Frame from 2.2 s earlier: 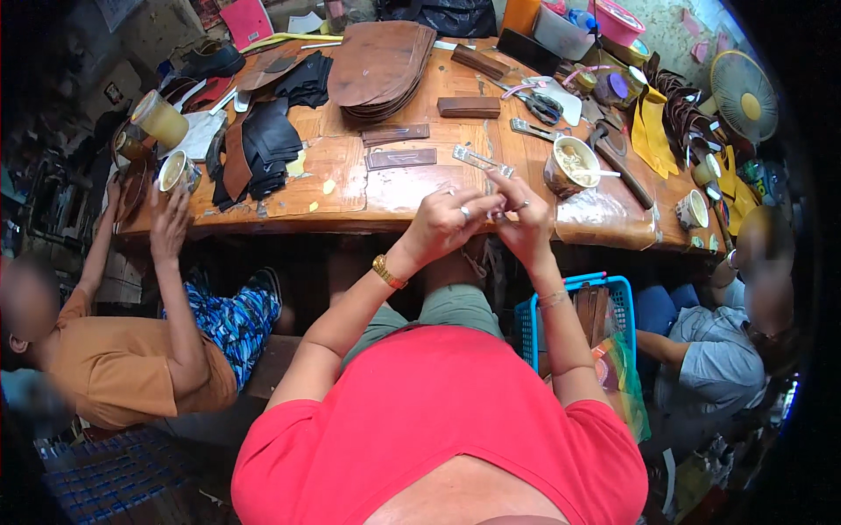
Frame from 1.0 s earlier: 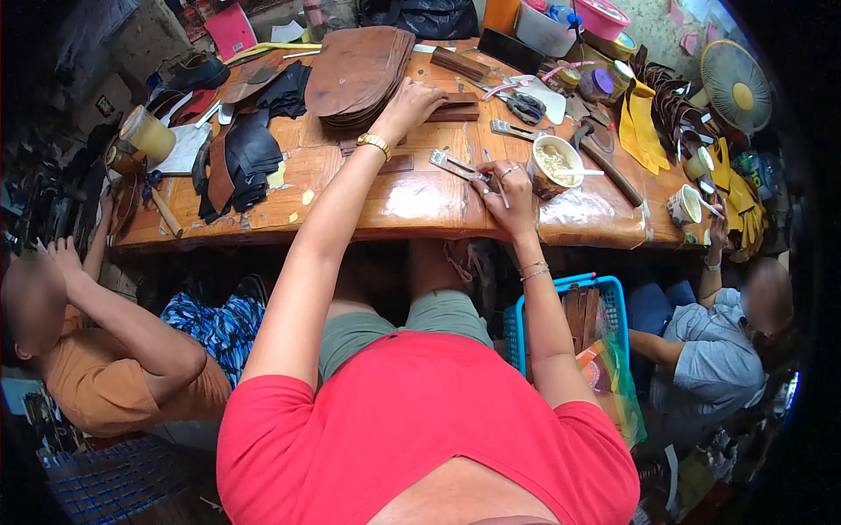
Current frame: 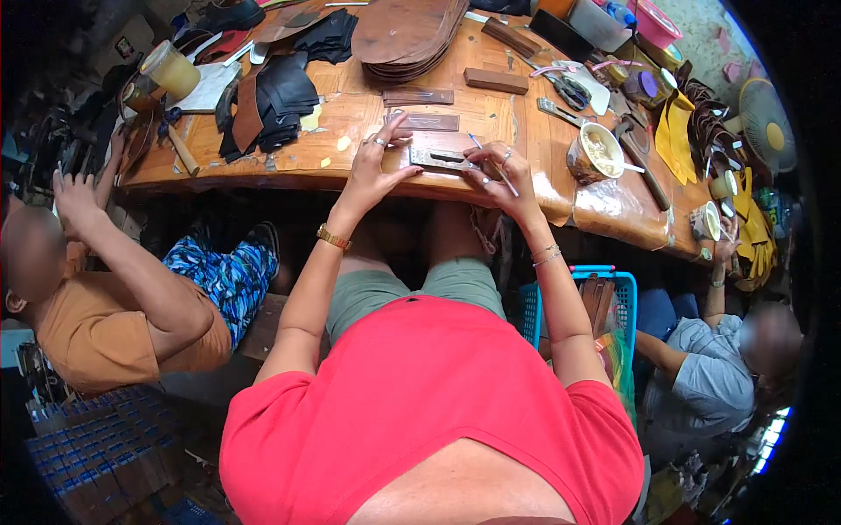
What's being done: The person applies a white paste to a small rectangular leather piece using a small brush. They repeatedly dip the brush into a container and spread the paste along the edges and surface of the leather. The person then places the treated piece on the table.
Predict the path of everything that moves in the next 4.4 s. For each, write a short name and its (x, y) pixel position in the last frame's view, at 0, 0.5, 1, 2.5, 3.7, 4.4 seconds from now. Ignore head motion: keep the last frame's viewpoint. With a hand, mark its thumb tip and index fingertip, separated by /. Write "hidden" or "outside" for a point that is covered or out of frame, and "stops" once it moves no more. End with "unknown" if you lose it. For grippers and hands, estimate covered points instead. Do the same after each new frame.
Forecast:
thin silver marking pen: (494, 165) (496, 164) (502, 155) (494, 147) (502, 148) (505, 155)
small brown leather strip: hidden hidden hidden (425, 117) (494, 78) (494, 78)
left hand: (420, 167)/(408, 114) (418, 165)/(420, 128) (419, 151)/(416, 149) (387, 127)/(390, 128) (416, 174)/(414, 165) (419, 169)/(415, 152)

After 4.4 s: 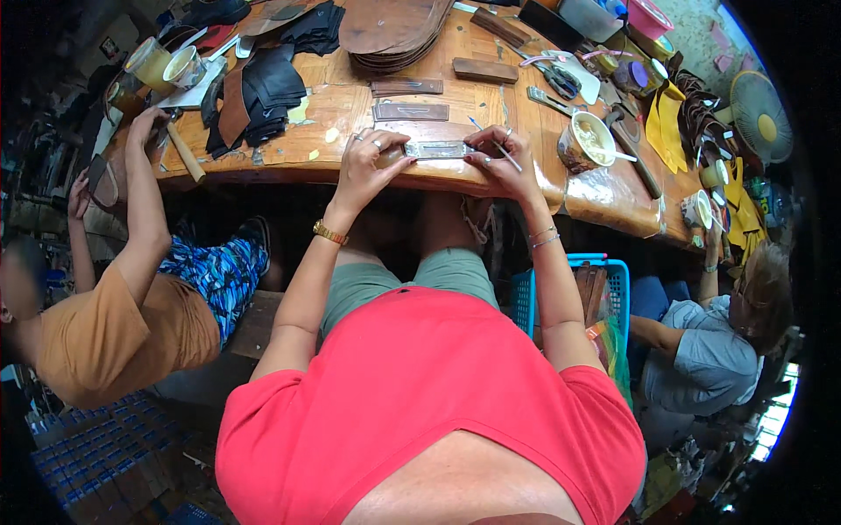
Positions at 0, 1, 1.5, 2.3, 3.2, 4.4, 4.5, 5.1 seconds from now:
thin silver marking pen: (497, 144) (498, 146) (498, 147) (524, 137) (502, 148) (439, 126) (422, 124) (424, 110)
left hand: (409, 159)/(405, 142) (405, 154)/(408, 146) (455, 199)/(453, 158) (451, 200)/(456, 158) (445, 202)/(457, 157) (443, 206)/(455, 166) (445, 207)/(455, 168) (445, 208)/(450, 178)
right hand: (470, 157)/(472, 145) (470, 156)/(473, 147) (471, 156)/(473, 145) (501, 132)/(500, 127) (473, 158)/(473, 145) (421, 117)/(415, 125) (408, 122)/(408, 128) (411, 112)/(411, 116)

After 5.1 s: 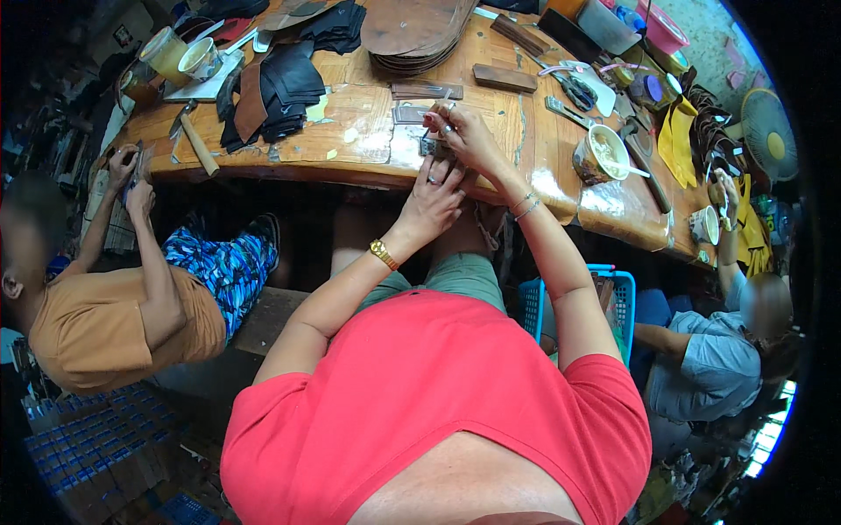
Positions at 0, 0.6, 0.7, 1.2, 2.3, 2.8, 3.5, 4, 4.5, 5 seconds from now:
thin silver marking pen: (443, 115) (489, 128) (501, 133) (512, 140) (512, 148) (513, 150) (506, 146) (505, 145) (506, 138) (474, 136)
left hand: (459, 213)/(465, 184) (459, 209)/(477, 168) (460, 207)/(481, 166) (460, 207)/(483, 165) (462, 208)/(484, 168) (461, 210)/(484, 168) (462, 208)/(484, 169) (460, 208)/(483, 168) (461, 208)/(483, 168) (462, 207)/(476, 174)
right hand: (430, 116)/(430, 120) (474, 125)/(471, 129) (490, 130)/(487, 134) (505, 139)/(502, 141) (502, 140)/(498, 146) (504, 143)/(500, 148) (492, 140)/(490, 145) (491, 138)/(488, 142) (498, 130)/(492, 138) (463, 137)/(460, 138)

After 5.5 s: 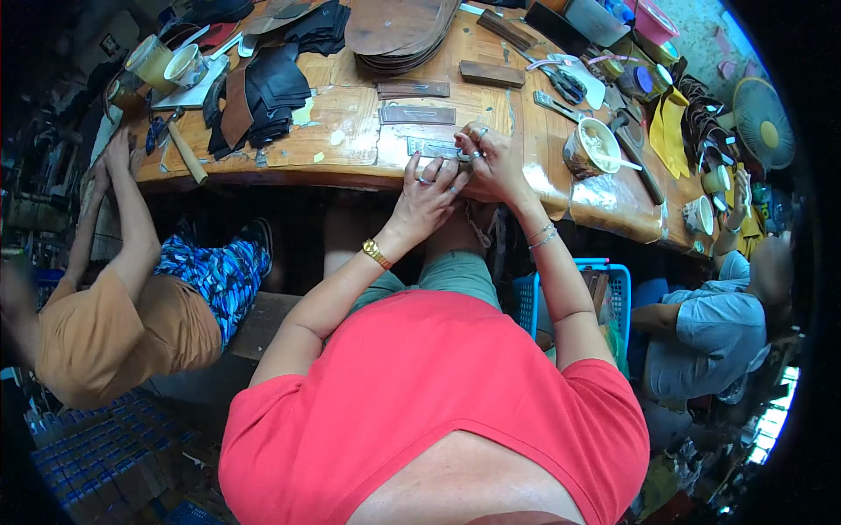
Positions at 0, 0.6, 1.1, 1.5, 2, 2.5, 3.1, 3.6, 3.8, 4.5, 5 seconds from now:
thin silver marking pen: (473, 142) (442, 131) (462, 131) (472, 119) (444, 127) (437, 137) (438, 140) (436, 134) (431, 134) (433, 123) (427, 115)
right hand: (460, 139)/(461, 139) (429, 129)/(429, 133) (450, 128)/(452, 127) (455, 118)/(448, 126) (432, 129)/(430, 126) (430, 135)/(429, 133) (431, 138)/(431, 136) (423, 133)/(422, 132) (420, 134)/(419, 134) (416, 125)/(419, 128) (413, 123)/(417, 124)

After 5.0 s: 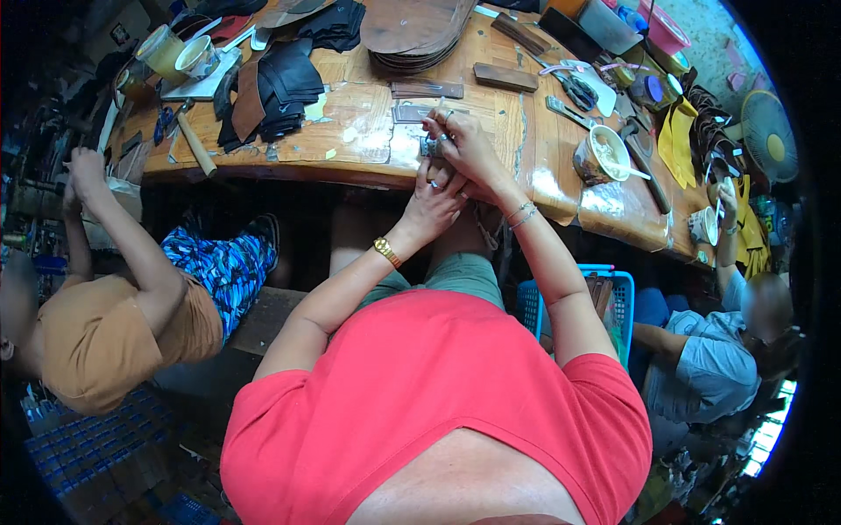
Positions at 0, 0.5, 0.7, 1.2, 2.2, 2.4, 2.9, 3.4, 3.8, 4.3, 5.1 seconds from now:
flat metal stencil template: (449, 150) (455, 151) (456, 152) (454, 152) (522, 132) stops
thin silver marking pen: (442, 115) (510, 150) (507, 153) (503, 144) (548, 149) (542, 143) (555, 141) (549, 132) (494, 109) (483, 116) (512, 142)
small brown leather strip: (427, 89) (427, 89) (427, 89) (427, 89) (427, 89) (427, 89) (431, 94) (429, 114) stops
left hand: (457, 211)/(470, 184) (472, 211)/(478, 164) (478, 204)/(472, 155) (434, 161)/(427, 112) (430, 164)/(427, 131) (432, 134)/(431, 110) (422, 104)/(422, 86) (421, 120)/(419, 108) (426, 122)/(422, 112) (425, 121)/(422, 112) (455, 169)/(451, 149)
right hand: (427, 123)/(431, 124) (487, 160)/(493, 145) (487, 167)/(492, 151) (481, 161)/(487, 146) (528, 138)/(535, 136) (532, 128)/(527, 130) (546, 133)/(543, 124) (532, 130)/(526, 124) (480, 110)/(476, 108) (467, 117)/(466, 113) (504, 146)/(499, 146)

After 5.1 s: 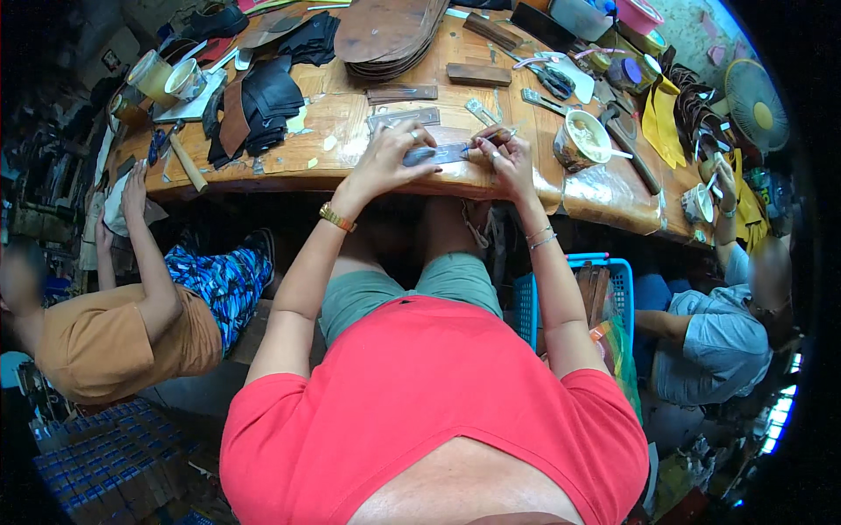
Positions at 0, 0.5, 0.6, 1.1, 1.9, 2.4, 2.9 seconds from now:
thin silver marking pen: (489, 136) (485, 141) (488, 144) (533, 128) (645, 195) (631, 178) (645, 170)
small brown leather strip: (438, 155) (439, 154) (439, 155) (407, 113) (401, 120) stops
left hand: (434, 168)/(428, 149) (433, 163)/(432, 155) (434, 162)/(432, 153) (408, 121)/(402, 107) (555, 161)/(543, 100) (586, 178)/(564, 90) (575, 168)/(553, 81)
right hand: (480, 141)/(476, 141) (476, 142)/(472, 143) (476, 143)/(473, 144) (510, 124)/(501, 118) (641, 181)/(640, 163) (615, 158)/(618, 156) (636, 151)/(630, 148)

